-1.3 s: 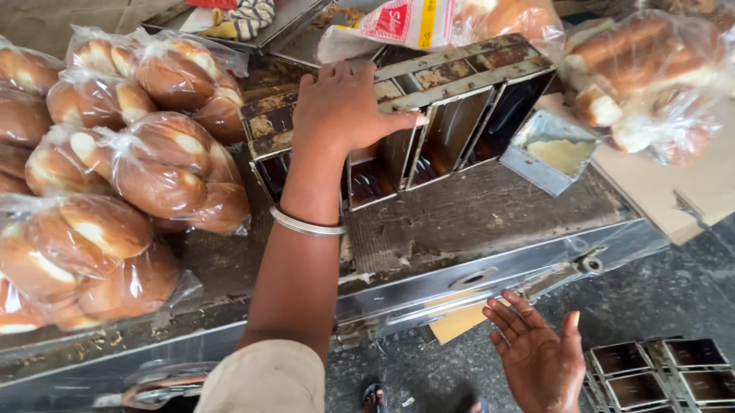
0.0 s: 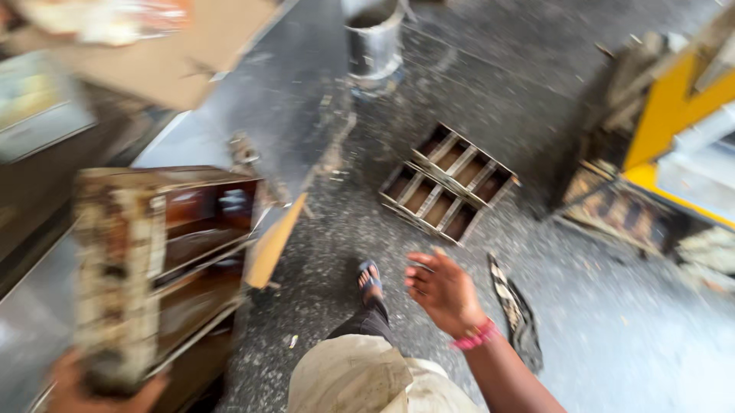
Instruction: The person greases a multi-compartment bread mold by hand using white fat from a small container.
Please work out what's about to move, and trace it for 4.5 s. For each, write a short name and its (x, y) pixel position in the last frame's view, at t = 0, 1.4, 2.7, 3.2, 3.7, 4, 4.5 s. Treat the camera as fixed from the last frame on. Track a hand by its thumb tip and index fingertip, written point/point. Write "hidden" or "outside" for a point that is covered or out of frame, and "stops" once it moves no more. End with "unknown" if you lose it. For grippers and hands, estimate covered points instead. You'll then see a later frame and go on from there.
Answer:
four-compartment metal bread mold: (161, 287) (446, 163) (443, 151) stops
left hand: (140, 363)/(49, 348) (437, 213)/(401, 204) (397, 171)/(394, 170) (405, 173)/(403, 174) (402, 173)/(401, 172) (398, 207)/(398, 205) (392, 194)/(391, 191)
right hand: (438, 249)/(410, 259) (525, 281)/(510, 278) (497, 183)/(490, 188) (516, 173)/(508, 179) (508, 152)/(502, 160) (499, 146)/(492, 154) (512, 158)/(506, 168)

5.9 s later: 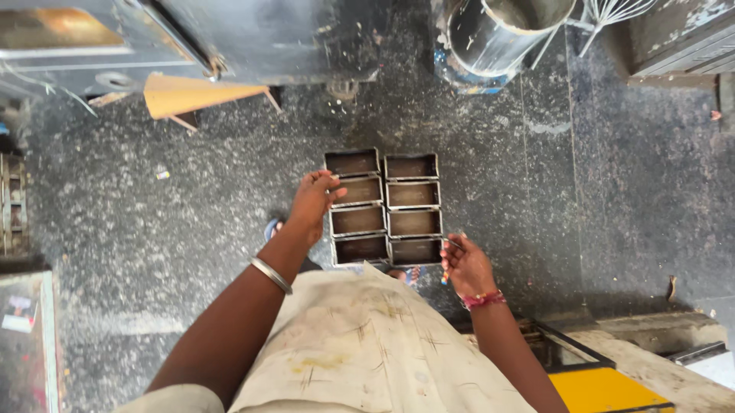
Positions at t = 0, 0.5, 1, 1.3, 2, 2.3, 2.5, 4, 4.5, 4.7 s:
four-compartment metal bread mold: (11, 206) (11, 206) (11, 206) (11, 206) (11, 206) (11, 206) (11, 206) outside outside outside
left hand: (331, 179)/(330, 173) (115, 175)/(124, 164) (26, 264)/(48, 247) outside outside outside outside outside outside outside
right hand: (464, 236)/(453, 239) (309, 168)/(297, 178) (123, 152)/(120, 168) outside outside outside outside outside outside outside

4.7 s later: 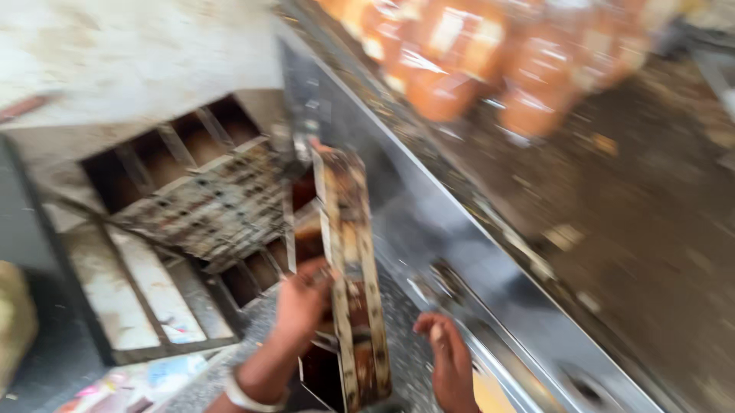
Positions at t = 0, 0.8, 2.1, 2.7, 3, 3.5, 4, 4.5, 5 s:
four-compartment metal bread mold: (336, 281) outside outside outside outside outside outside outside (730, 211)
left hand: (334, 279)/(334, 267) outside (701, 350)/(681, 271) (698, 348)/(688, 273) (668, 299)/(677, 242) outside outside outside outside
right hand: (440, 330)/(424, 325) outside outside outside outside outside outside outside outside

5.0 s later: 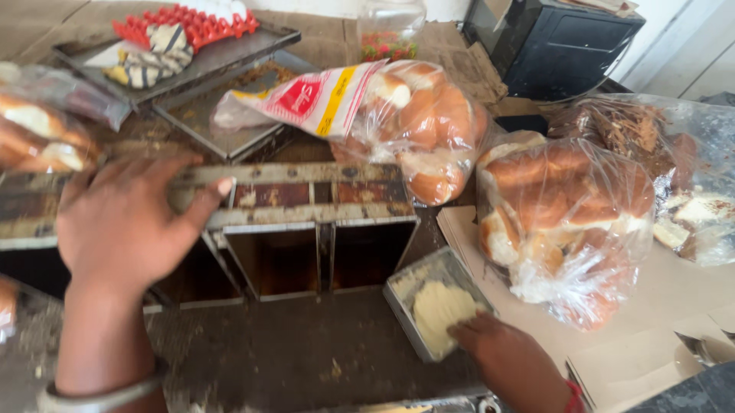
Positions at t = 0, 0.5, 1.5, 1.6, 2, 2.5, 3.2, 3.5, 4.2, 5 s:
four-compartment metal bread mold: (212, 235) (212, 222) (240, 219) (239, 220) (255, 225) (234, 233) (243, 247) (249, 252) (250, 252) (242, 248)
small metal container of white fat: (439, 305) (450, 302) (450, 290) (452, 296) (465, 298) stops
left hand: (220, 181)/(189, 156) (221, 176)/(185, 152) (239, 152)/(195, 149) (237, 152)/(191, 145) (168, 237)/(180, 119) (101, 251)/(112, 162) (110, 263)/(132, 176) (111, 262)/(136, 169) (107, 263)/(136, 178) (95, 264)/(116, 174)
right hand: (482, 349)/(452, 327) (477, 356)/(451, 335) (445, 340)/(439, 321) (444, 340)/(446, 310) (415, 354)/(341, 329) (214, 347)/(196, 346) (75, 308)/(73, 255) (63, 318)/(67, 279) outside/(16, 252) (120, 282)/(145, 244)

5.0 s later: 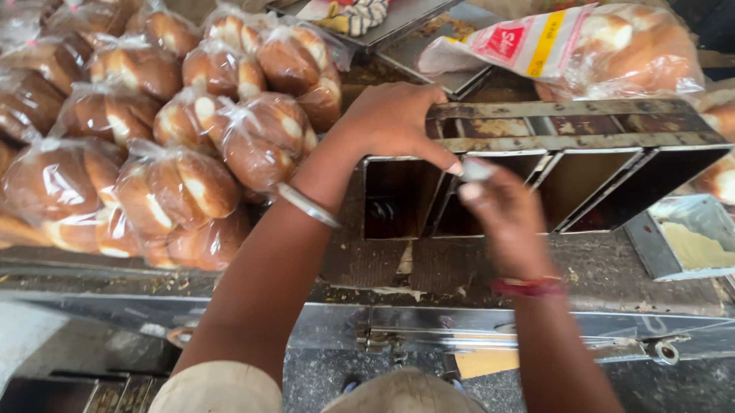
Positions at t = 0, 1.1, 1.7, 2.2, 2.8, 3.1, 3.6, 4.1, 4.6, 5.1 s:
four-compartment metal bread mold: (540, 166) (532, 163) (521, 165) (518, 162) (511, 160) (509, 172) (498, 172) (508, 167) (529, 173) (472, 161)
left hand: (450, 172)/(434, 108) (426, 169)/(425, 100) (426, 167)/(425, 99) (420, 166)/(421, 94) (419, 169)/(419, 99) (426, 178)/(423, 111) (413, 171)/(409, 96) (418, 173)/(417, 97) (437, 177)/(427, 88) (341, 148)/(332, 134)
right hand: (465, 188)/(466, 162) (408, 220)/(422, 176) (603, 187)/(570, 165) (514, 200)/(525, 156) (485, 240)/(511, 218) (639, 198)/(620, 187) (599, 209)/(599, 167) (572, 209)/(579, 201) (687, 249)/(680, 242) (658, 307)/(700, 268)

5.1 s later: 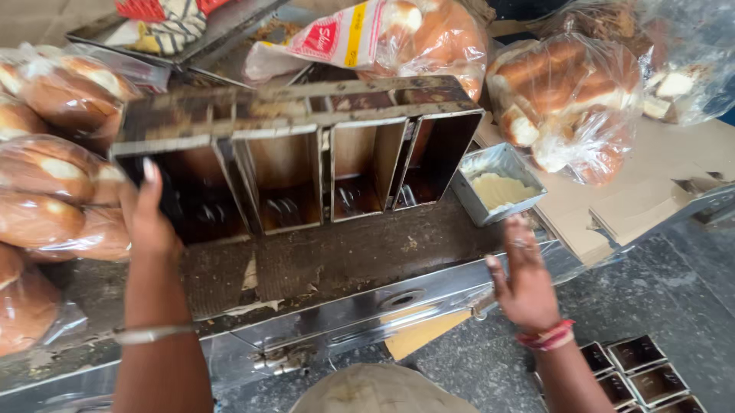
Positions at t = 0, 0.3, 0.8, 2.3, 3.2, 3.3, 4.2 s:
four-compartment metal bread mold: (310, 157) (261, 75) (283, 128) (302, 131) (336, 147) (342, 156) (323, 131)
small metal container of white fat: (497, 185) (497, 185) (497, 185) (489, 180) (429, 192) stops
left hand: (151, 169)/(149, 154) (214, 31)/outside (455, 114)/(465, 77) (280, 120)/(248, 61) (231, 175)/(226, 112) (233, 181)/(231, 119) (231, 173)/(206, 107)
right hand: (489, 255)/(512, 214) (513, 243)/(534, 213) (525, 236)/(542, 208) (501, 210)/(489, 205) (249, 207)/(226, 198) (206, 222)/(202, 195) (147, 272)/(157, 216)

